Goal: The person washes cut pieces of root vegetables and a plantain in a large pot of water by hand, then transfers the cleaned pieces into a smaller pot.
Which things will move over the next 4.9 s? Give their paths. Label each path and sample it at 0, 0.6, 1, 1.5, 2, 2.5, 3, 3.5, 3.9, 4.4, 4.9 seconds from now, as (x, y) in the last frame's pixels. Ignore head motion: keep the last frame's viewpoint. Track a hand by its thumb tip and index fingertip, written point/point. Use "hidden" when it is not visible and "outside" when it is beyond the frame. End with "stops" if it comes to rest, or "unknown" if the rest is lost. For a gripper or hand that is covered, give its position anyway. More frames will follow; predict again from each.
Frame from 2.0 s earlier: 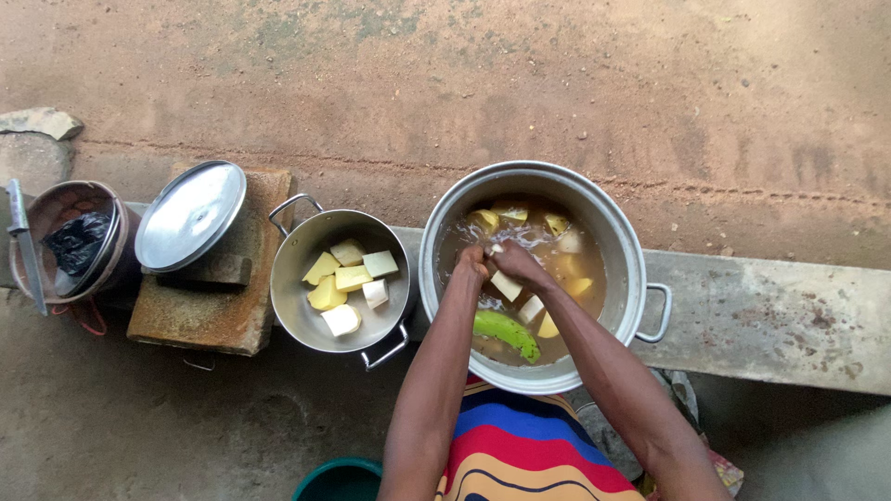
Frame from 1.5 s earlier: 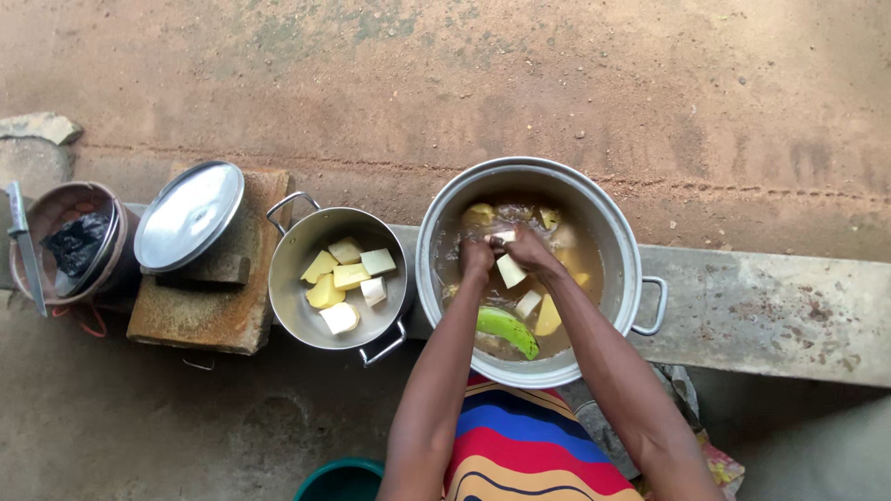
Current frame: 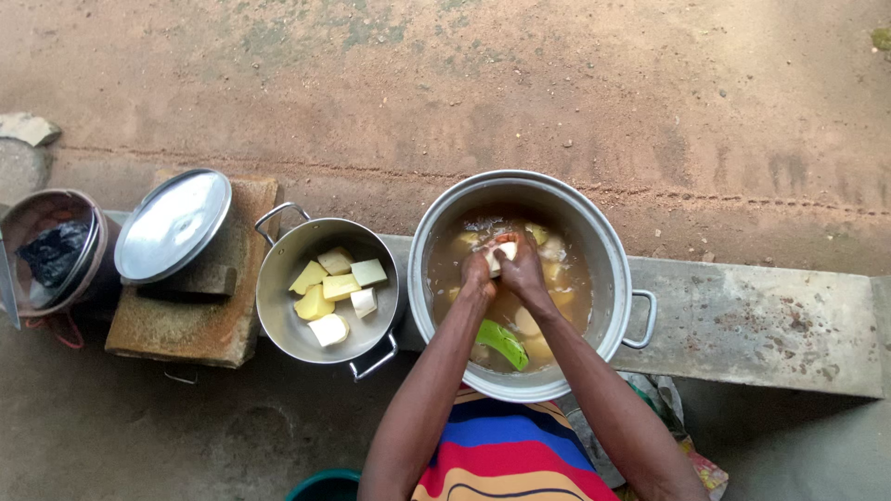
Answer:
white cylindrical root piece: (503, 253) (501, 255) (507, 264) (517, 245) (505, 240) (501, 233) (496, 232) (498, 232) (485, 243) (505, 252) (500, 253)
left hand: (484, 244)/(493, 239) (481, 243)/(492, 244) (496, 260)/(501, 263) (493, 234)/(503, 241) (489, 231)/(496, 234) (483, 228)/(490, 229) (480, 227)/(484, 228) (492, 226)/(485, 225) (486, 234)/(472, 235) (498, 249)/(493, 241) (488, 244)/(489, 242)
right hand: (499, 247)/(506, 239) (500, 254)/(503, 239) (521, 259)/(515, 244) (512, 260)/(507, 230) (523, 229)/(516, 229) (500, 252)/(503, 225) (511, 233)/(517, 225) (505, 240)/(522, 233) (516, 276)/(521, 268) (520, 316)/(511, 297) (511, 273)/(520, 275)

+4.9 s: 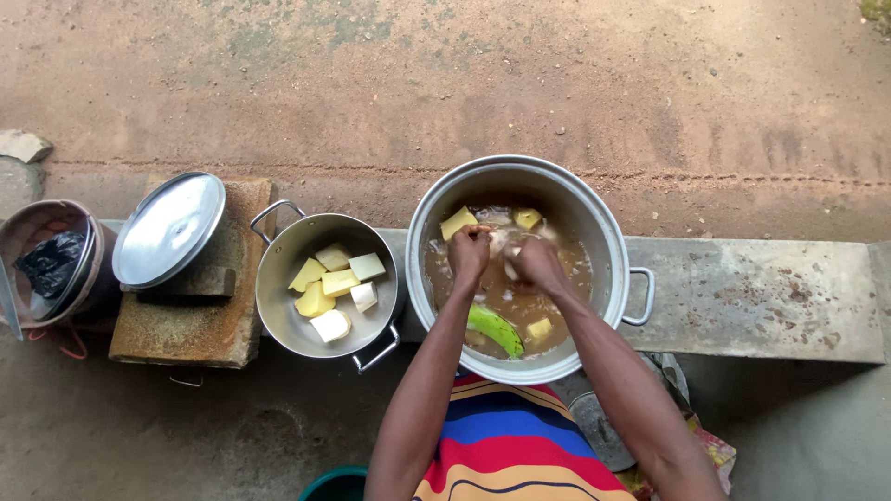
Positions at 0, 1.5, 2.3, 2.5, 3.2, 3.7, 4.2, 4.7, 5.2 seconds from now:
white cylindrical root piece: (497, 242) (545, 208) (511, 235) (449, 249) (380, 311) (369, 325) stops
left hand: (485, 234)/(486, 232) (496, 224)/(506, 201) (506, 242)/(493, 218) (444, 259)/(428, 239) (358, 281)/(359, 286) (490, 236)/(481, 232) (479, 238)/(473, 224) (472, 258)/(471, 255) (476, 269)/(479, 246)
right hand: (509, 262)/(518, 264) (549, 199)/(538, 187) (531, 211)/(512, 225) (534, 218)/(525, 223) (539, 220)/(539, 220) (535, 241)/(556, 230) (498, 258)/(514, 279) (493, 251)/(497, 244) (505, 228)/(506, 252)

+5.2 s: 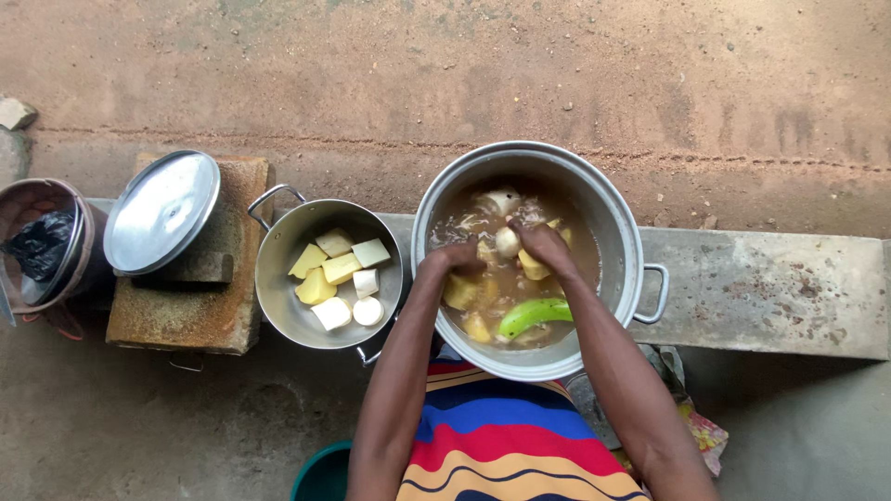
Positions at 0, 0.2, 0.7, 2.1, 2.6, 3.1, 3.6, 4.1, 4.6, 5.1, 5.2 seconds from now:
oblong yellow root chunk: hidden hidden (475, 230) (493, 228) (498, 256) (501, 255) (507, 253) (457, 232) (334, 291) (347, 297) (349, 295)
left hand: (479, 262)/(483, 238) (476, 291)/(474, 261) (462, 213)/(479, 224) (476, 220)/(482, 211) (479, 229)/(495, 226) (486, 226)/(499, 234) (480, 245)/(491, 239) (454, 251)/(438, 232) (326, 306)/(318, 300) (338, 302)/(337, 302) (345, 303)/(340, 303)
right hand: (511, 222)/(511, 246) (505, 229)/(530, 243) (523, 219)/(528, 234) (481, 228)/(501, 212) (503, 222)/(492, 237) (501, 243)/(512, 227) (504, 251)/(513, 233) (461, 242)/(484, 209) (341, 291)/(354, 265) (352, 295)/(352, 279) (353, 292)/(352, 275)

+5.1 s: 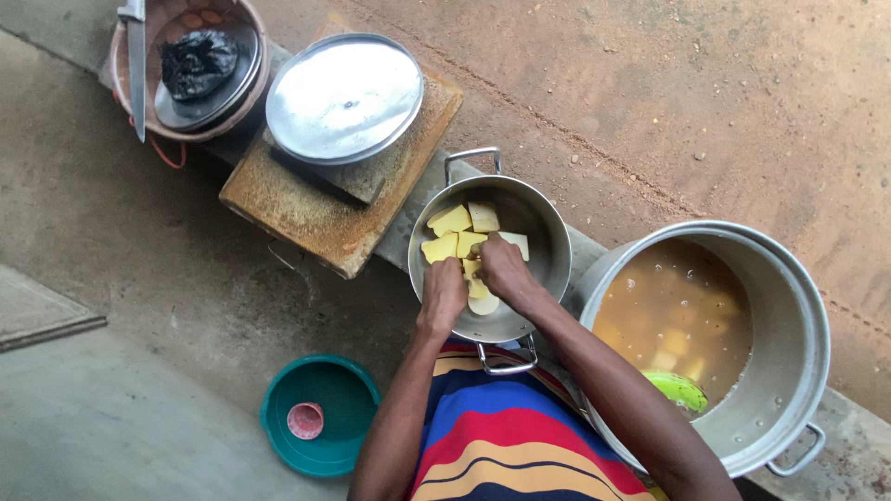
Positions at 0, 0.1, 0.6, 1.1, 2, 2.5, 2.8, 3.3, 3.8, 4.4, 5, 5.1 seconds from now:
round yellow root chunk: hidden hidden hidden hidden hidden (684, 308) (680, 287) (663, 291) (647, 296) (644, 290) (664, 292) (670, 286)
left hand: (458, 276)/(457, 275) (465, 280)/(459, 278) (465, 274)/(462, 273) (611, 314)/(612, 308) (797, 392)/(804, 388) (748, 289)/(741, 273) (638, 259)/(619, 271) (646, 283)/(645, 275) (630, 265)/(641, 275) (630, 266)/(639, 267) (625, 258)/(651, 264) (623, 257)/(655, 264)
right hand: (476, 276)/(483, 259) (476, 273)/(483, 255) (493, 268)/(490, 258) (645, 277)/(651, 273) (628, 332)/(630, 314) (676, 321)/(676, 292) (675, 301)/(674, 279) (648, 297)/(656, 289) (664, 292)/(651, 288) (668, 283)/(655, 283) (663, 298)/(671, 279) (661, 294)/(674, 275)

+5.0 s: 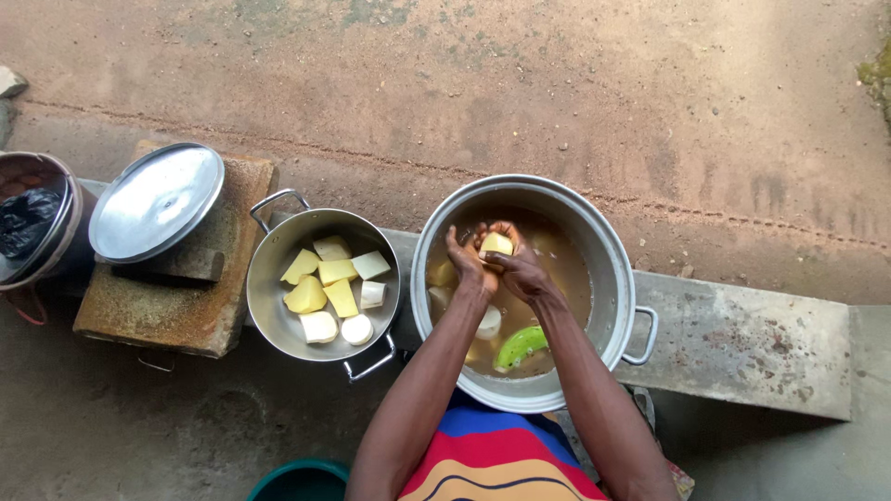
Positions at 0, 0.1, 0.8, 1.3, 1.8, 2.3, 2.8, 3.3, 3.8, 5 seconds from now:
round yellow root chunk: (496, 246) (497, 239) (503, 251) (487, 247) (469, 264) (493, 266) (494, 271) (493, 282) (328, 249) (357, 237)
left hand: (456, 229)/(484, 227) (453, 228)/(487, 226) (476, 238)/(495, 236) (463, 235)/(492, 235) (452, 252)/(468, 252) (478, 245)/(490, 242) (478, 256)/(497, 251) (475, 268)/(492, 265) (318, 255)/(338, 249) (412, 247)/(427, 247)
right hand: (486, 250)/(490, 231) (483, 247)/(487, 226) (524, 219)/(495, 247) (511, 233)/(493, 242) (507, 255)/(514, 269) (504, 290)/(513, 241) (486, 305)/(497, 253) (470, 301)/(499, 263) (315, 267)/(322, 227) (498, 264)/(505, 253)

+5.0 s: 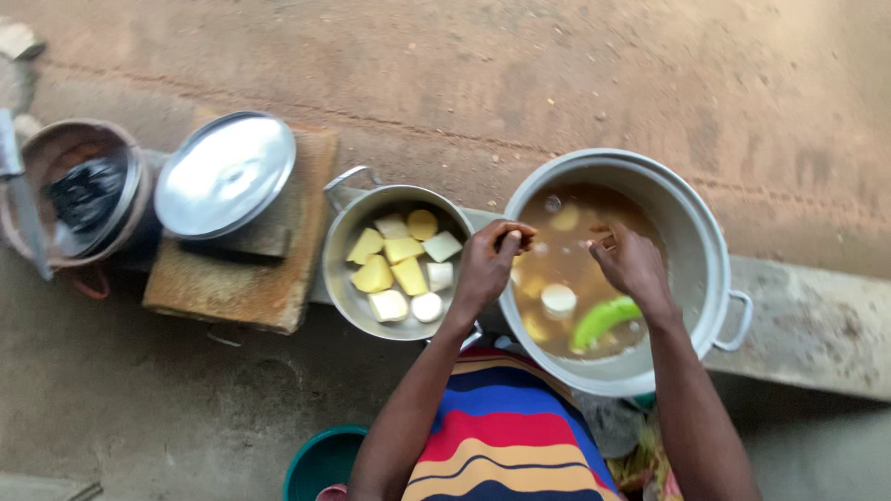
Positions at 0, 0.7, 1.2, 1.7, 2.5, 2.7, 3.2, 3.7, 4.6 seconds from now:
green plantain: (603, 319) (603, 319) (592, 291) (588, 272) (555, 238) (564, 210) (551, 220) stops
angular yellow root wedge: hidden hidden hidden hidden (579, 241) (601, 223) (558, 232) (547, 234) (557, 235)
left hand: (517, 230)/(530, 230) (548, 249)/(533, 258) (570, 251)/(548, 274) (566, 221)/(540, 235) (551, 224)/(531, 210) (557, 218)/(535, 197) (552, 209)/(561, 211) (538, 221)/(554, 219) (542, 213)/(556, 214)
right hand: (590, 244)/(594, 231) (588, 255)/(591, 267) (572, 251)/(569, 273) (586, 232)/(575, 260) (585, 233)/(586, 214) (614, 209)/(607, 202) (605, 227)/(605, 224) (610, 211)/(604, 214) (598, 231)/(597, 235)

